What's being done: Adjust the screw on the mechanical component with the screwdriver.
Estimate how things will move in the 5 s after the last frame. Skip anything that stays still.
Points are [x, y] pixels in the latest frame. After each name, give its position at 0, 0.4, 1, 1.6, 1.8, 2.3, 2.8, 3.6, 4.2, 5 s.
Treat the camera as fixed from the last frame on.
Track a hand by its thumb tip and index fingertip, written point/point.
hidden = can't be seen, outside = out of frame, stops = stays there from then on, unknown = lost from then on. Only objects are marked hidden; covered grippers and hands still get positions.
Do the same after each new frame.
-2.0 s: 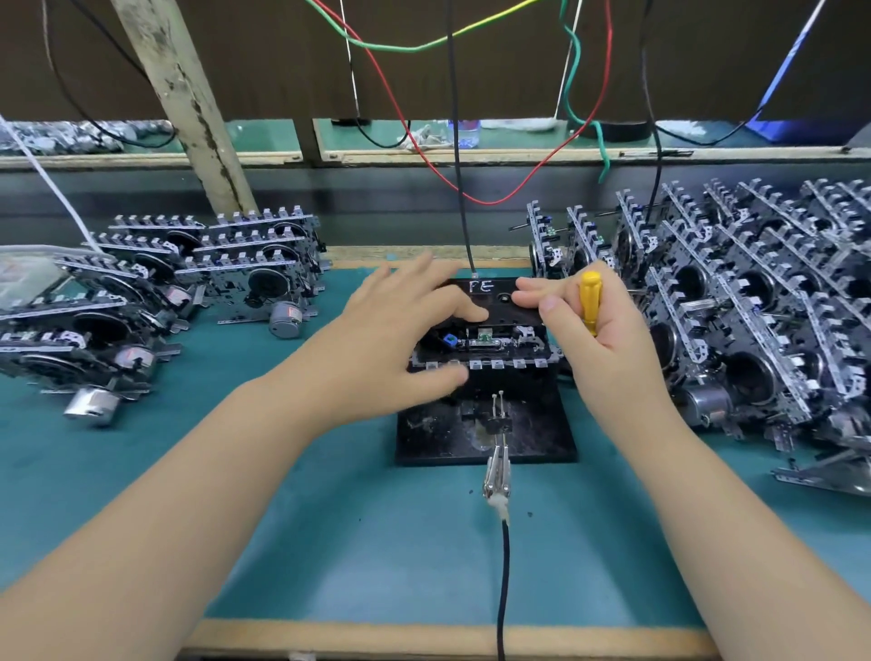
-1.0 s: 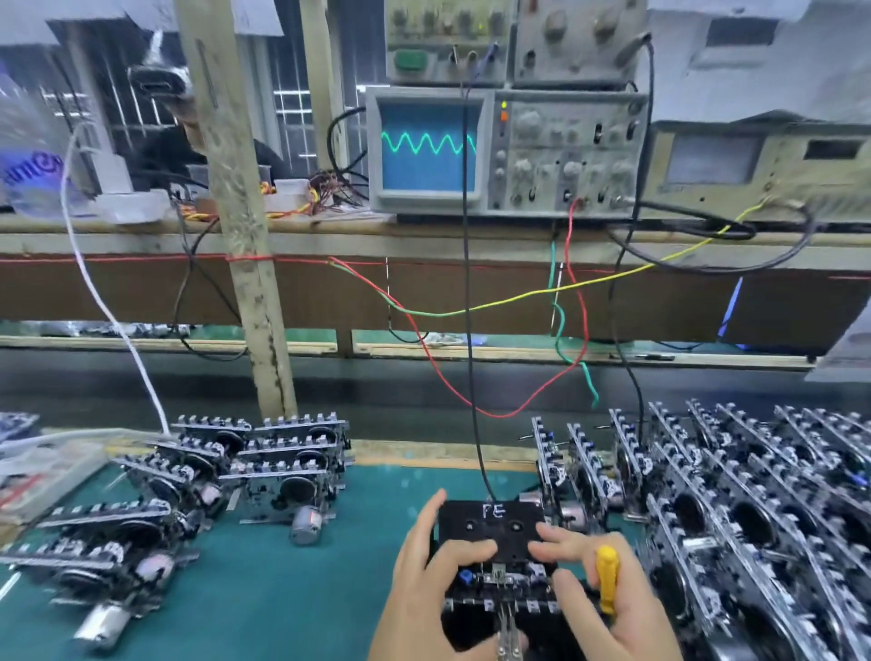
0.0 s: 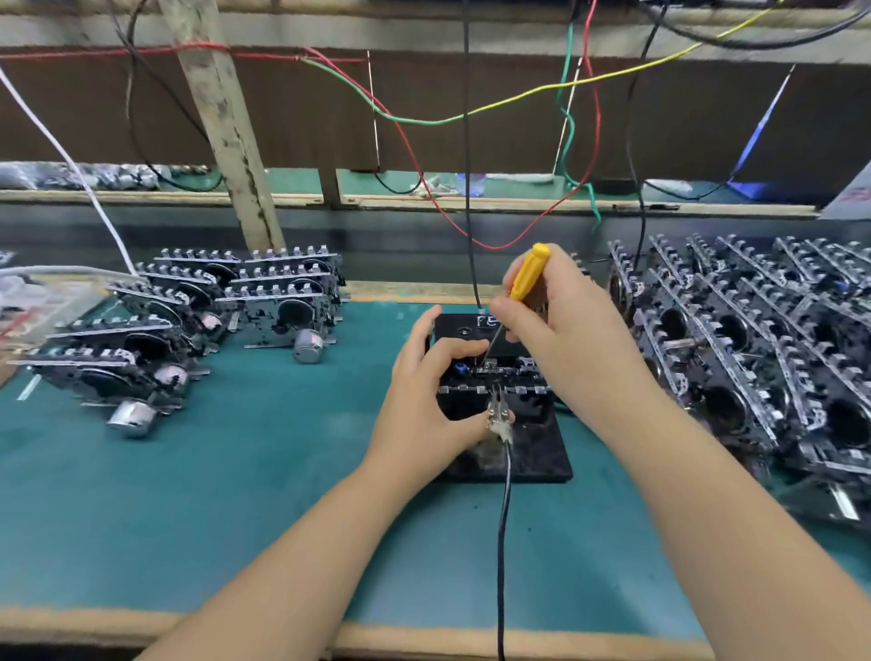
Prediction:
yellow-handled screwdriver: [519, 290] [520, 288] [517, 285] [503, 278] [498, 279] [513, 281] [501, 280] [496, 274] [495, 279] [504, 283]
left hand: [501, 417]/[498, 350] [499, 417]/[496, 350] [503, 416]/[496, 351] [503, 416]/[497, 351] [504, 416]/[496, 352] [502, 417]/[496, 353] [505, 417]/[495, 354] [515, 425]/[496, 356] stops
right hand: [493, 297]/[505, 294] [498, 293]/[513, 293] [492, 293]/[511, 284] [484, 281]/[489, 242] [477, 283]/[476, 240] [496, 288]/[504, 252] [481, 290]/[487, 253] [486, 277]/[490, 247] [500, 288]/[474, 239] [502, 298]/[493, 246]

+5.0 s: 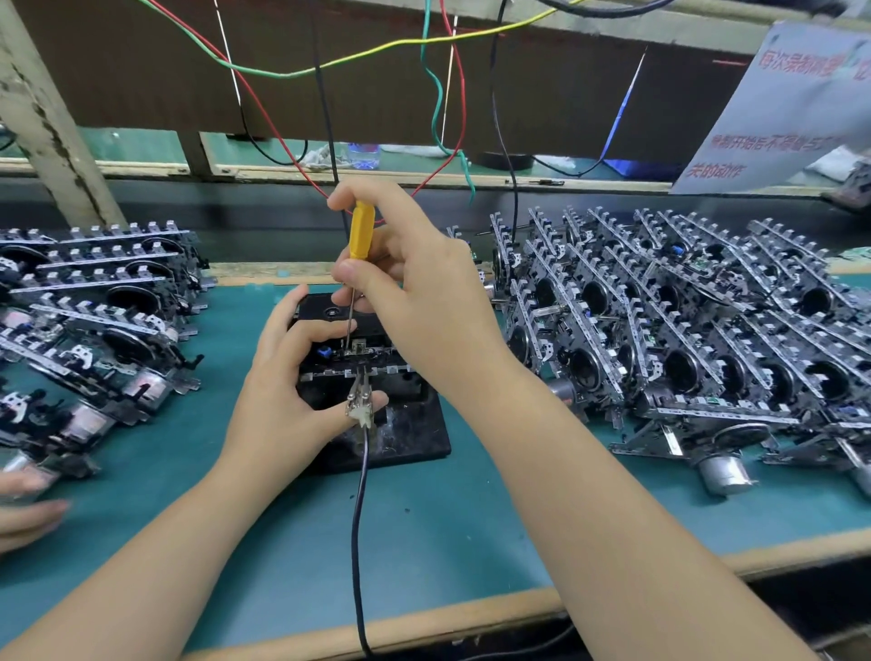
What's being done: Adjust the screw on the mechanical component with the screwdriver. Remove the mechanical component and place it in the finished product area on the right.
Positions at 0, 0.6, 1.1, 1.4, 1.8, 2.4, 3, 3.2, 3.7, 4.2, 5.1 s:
yellow-handled screwdriver: [358, 256] [359, 255] [358, 254] [353, 245] [356, 252] [427, 327] [431, 329] [432, 329] [433, 326] [432, 326] [421, 334]
black test cassette marked FE: [348, 315] [347, 314] [351, 322] [344, 314] [344, 319] [359, 312] [363, 313] [362, 313] [365, 313] [365, 314] [260, 267]
metal test probe on black cable: [361, 401] [361, 400] [361, 405] [360, 397] [359, 397] [361, 402] [360, 400] [359, 399] [362, 400] [363, 399] [364, 466]
left hand: [387, 407]/[361, 335] [387, 408]/[363, 334] [385, 421]/[363, 343] [389, 411]/[361, 331] [388, 412]/[361, 339] [388, 410]/[366, 336] [385, 408]/[368, 334] [383, 407]/[368, 333] [392, 412]/[368, 329] [391, 413]/[368, 330] [280, 269]/[245, 270]
right hand: [358, 273]/[340, 215] [356, 268]/[342, 216] [355, 257]/[323, 206] [326, 249]/[332, 220] [334, 261]/[315, 189] [395, 365]/[383, 309] [395, 373]/[398, 316] [392, 375]/[399, 319] [390, 373]/[401, 318] [389, 372]/[402, 322] [398, 380]/[387, 313]

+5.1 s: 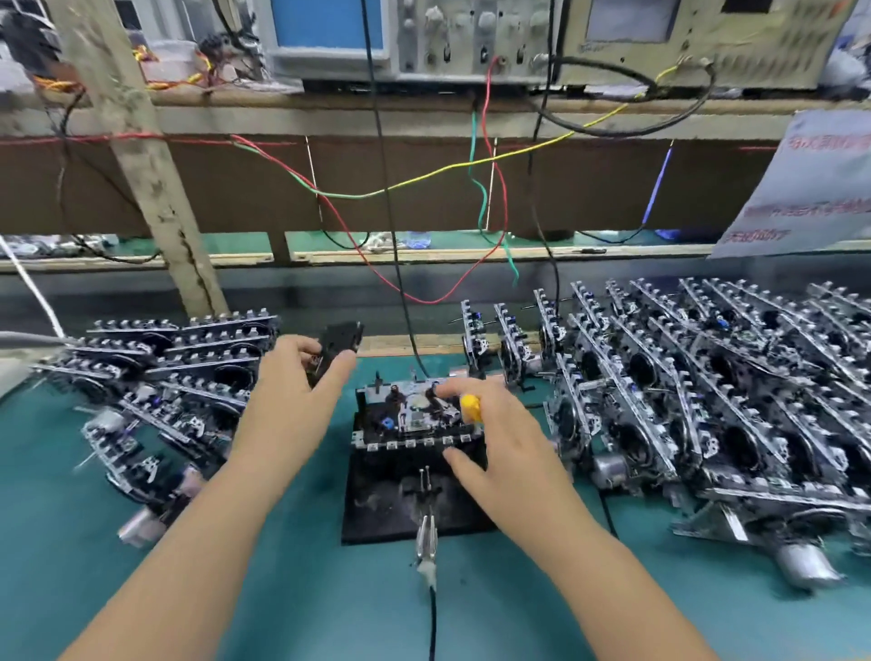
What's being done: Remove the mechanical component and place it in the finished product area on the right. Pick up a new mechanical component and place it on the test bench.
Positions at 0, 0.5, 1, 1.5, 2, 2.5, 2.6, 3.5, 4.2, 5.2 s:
yellow-handled screwdriver: [471, 409] [467, 358] [802, 233] outside [512, 345] [260, 406] [235, 417] [436, 345] [432, 370] [476, 364]
black test cassette marked FE: [335, 350] [328, 454] [331, 451] [331, 451] [331, 451] [331, 451] [331, 451] [331, 451] [331, 451] [305, 445]
metal cassette deck mechanism: [415, 416] [415, 391] [712, 279] [851, 364] [779, 347] hidden hidden hidden hidden hidden
metal cassette deck mechanism: [132, 477] [132, 477] [132, 477] [132, 477] [132, 477] [132, 477] [138, 484] [392, 388] [405, 416] [413, 417]
left hand: [351, 352]/[322, 352] [325, 384]/[336, 396] [693, 260]/[680, 241] outside/[833, 338] [510, 371]/[534, 348] [66, 478]/[136, 416] [103, 485]/[139, 433] [376, 402]/[373, 326] [365, 459]/[367, 353] [306, 471]/[307, 405]
right hand: [450, 452]/[441, 390] [434, 400]/[458, 381] [708, 296]/[766, 251] [854, 370]/outside [480, 381]/[482, 348] [246, 451]/[254, 438] [214, 465]/[228, 443] [405, 437]/[427, 369] [427, 469]/[439, 388] [465, 453]/[478, 388]

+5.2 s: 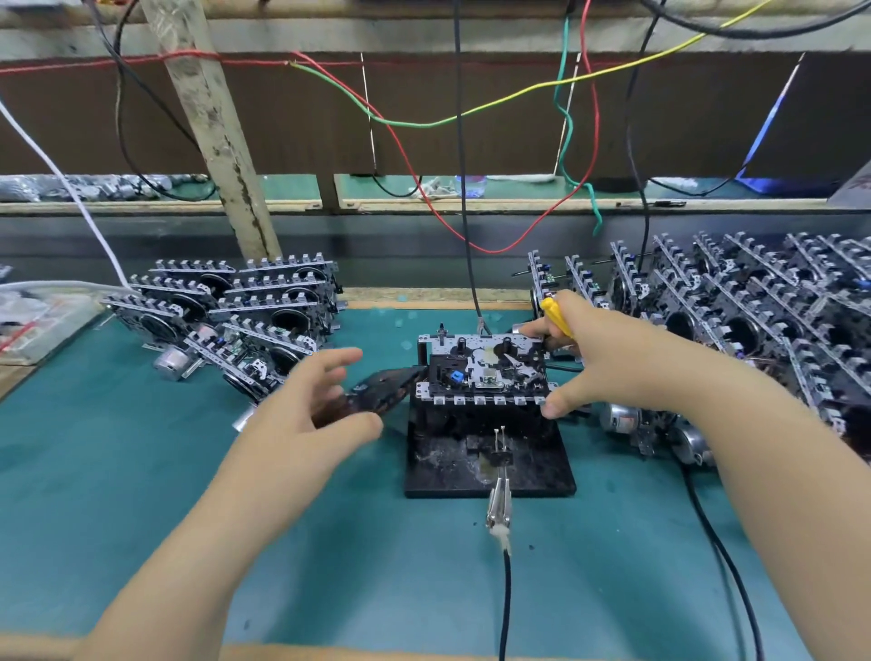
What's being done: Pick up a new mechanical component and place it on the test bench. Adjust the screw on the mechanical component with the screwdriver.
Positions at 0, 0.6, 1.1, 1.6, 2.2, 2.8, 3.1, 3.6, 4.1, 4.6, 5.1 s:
yellow-handled screwdriver: [557, 319] [562, 324] [570, 310] [570, 322] [578, 314] [584, 315] [587, 321] [577, 351] [623, 260] [526, 296] [519, 296]
black test cassette marked FE: [374, 394] [460, 341] [483, 338] [488, 344] [487, 344] [484, 342] [483, 343] [485, 336] [486, 340] [476, 341] [475, 342]
metal test probe on black cable: [499, 504] [499, 504] [499, 504] [499, 504] [499, 504] [500, 498] [495, 430] [495, 414] [496, 427] stops
left hand: [378, 420]/[376, 352] [424, 344]/[466, 319] [456, 361]/[482, 347] [477, 401]/[476, 330] [468, 403]/[480, 323] [517, 477]/[492, 366] [507, 436]/[490, 365] [515, 429]/[497, 348] [509, 427]/[486, 356] [506, 427]/[492, 357] [506, 427]/[490, 363]
right hand: [537, 415]/[557, 345] [537, 412]/[555, 347] [515, 344]/[528, 313] [532, 320]/[566, 341] [536, 342]/[555, 322] [538, 340]/[556, 318] [538, 342]/[553, 322] [520, 374]/[520, 353] [581, 268]/[578, 282] [496, 301]/[513, 301] [492, 296]/[510, 300]

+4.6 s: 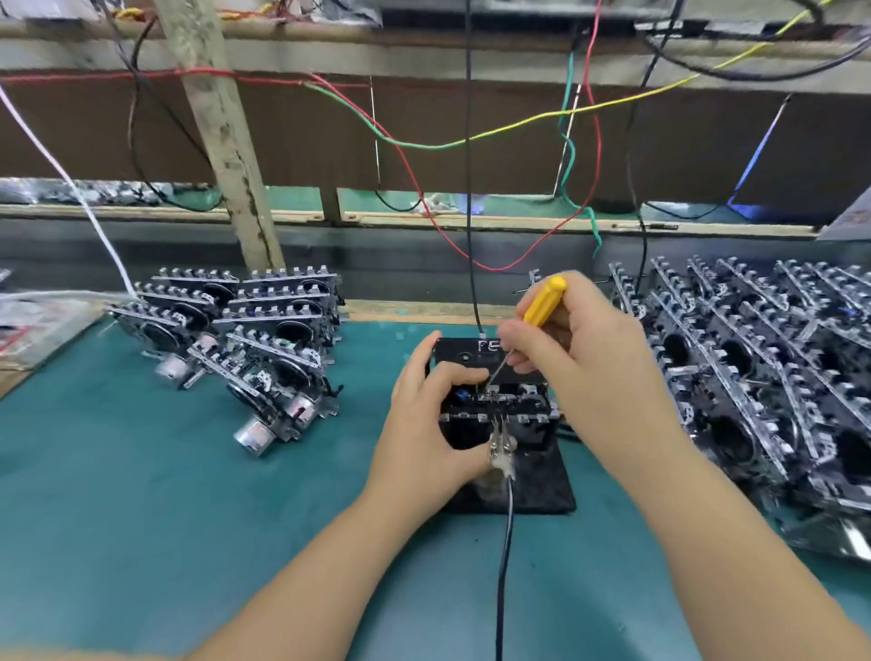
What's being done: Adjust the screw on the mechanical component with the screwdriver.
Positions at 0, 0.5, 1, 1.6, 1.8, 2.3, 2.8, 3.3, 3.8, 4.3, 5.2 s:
yellow-handled screwdriver: [532, 319] [525, 318] [517, 314] [514, 304] [510, 305] [510, 306] [514, 304] [490, 303] [497, 306] [590, 268] [562, 383]
black test cassette marked FE: [480, 360] [479, 361] [480, 361] [484, 360] [484, 361] [484, 362] [484, 362] [477, 358] [475, 357] [490, 359] [500, 365]
left hand: [509, 446]/[496, 376] [508, 446]/[495, 383] [514, 446]/[498, 384] [509, 445]/[496, 386] [509, 445]/[495, 386] [510, 444]/[495, 386] [509, 448]/[494, 390] [518, 446]/[492, 382] [516, 446]/[493, 378] [514, 455]/[493, 380] [517, 466]/[497, 384]
right hand: [503, 323]/[519, 323] [499, 317]/[517, 322] [488, 315]/[511, 314] [500, 310]/[504, 281] [490, 310]/[502, 279] [487, 314]/[498, 241] [490, 309]/[506, 284] [472, 304]/[459, 250] [477, 307]/[468, 274] [577, 269]/[548, 309] [520, 418]/[538, 363]

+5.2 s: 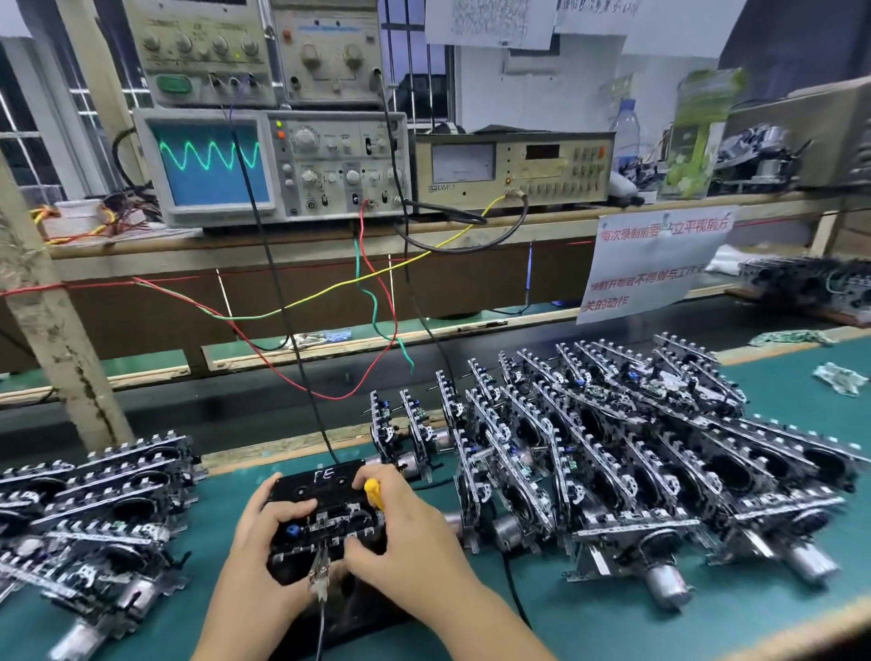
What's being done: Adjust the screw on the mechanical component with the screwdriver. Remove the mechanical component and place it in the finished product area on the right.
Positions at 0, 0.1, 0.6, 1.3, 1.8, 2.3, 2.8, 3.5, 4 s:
yellow-handled screwdriver: [374, 493] [374, 494] [376, 495] [376, 494] [446, 460] [435, 447] [364, 468] [370, 467] [370, 473]
metal cassette deck mechanism: [325, 530] [325, 530] [325, 530] [325, 530] [340, 522] [291, 443] [227, 513] [229, 519] [233, 518]
metal test probe on black cable: [320, 572] [319, 571] [319, 571] [319, 571] [331, 646] stops
left hand: [354, 582]/[325, 508] [349, 583]/[322, 505] [349, 581]/[324, 504] [356, 586]/[324, 506] [343, 506]/[340, 482] [318, 460]/[310, 411] [196, 476]/[263, 460] [213, 503]/[238, 442] [230, 501]/[239, 444]
right hand: [342, 536]/[353, 481] [343, 537]/[353, 483] [346, 541]/[355, 485] [344, 537]/[355, 487] [422, 465]/[432, 475] [433, 443]/[425, 446] [367, 458]/[365, 477] [375, 453]/[375, 472] [376, 459]/[378, 477]

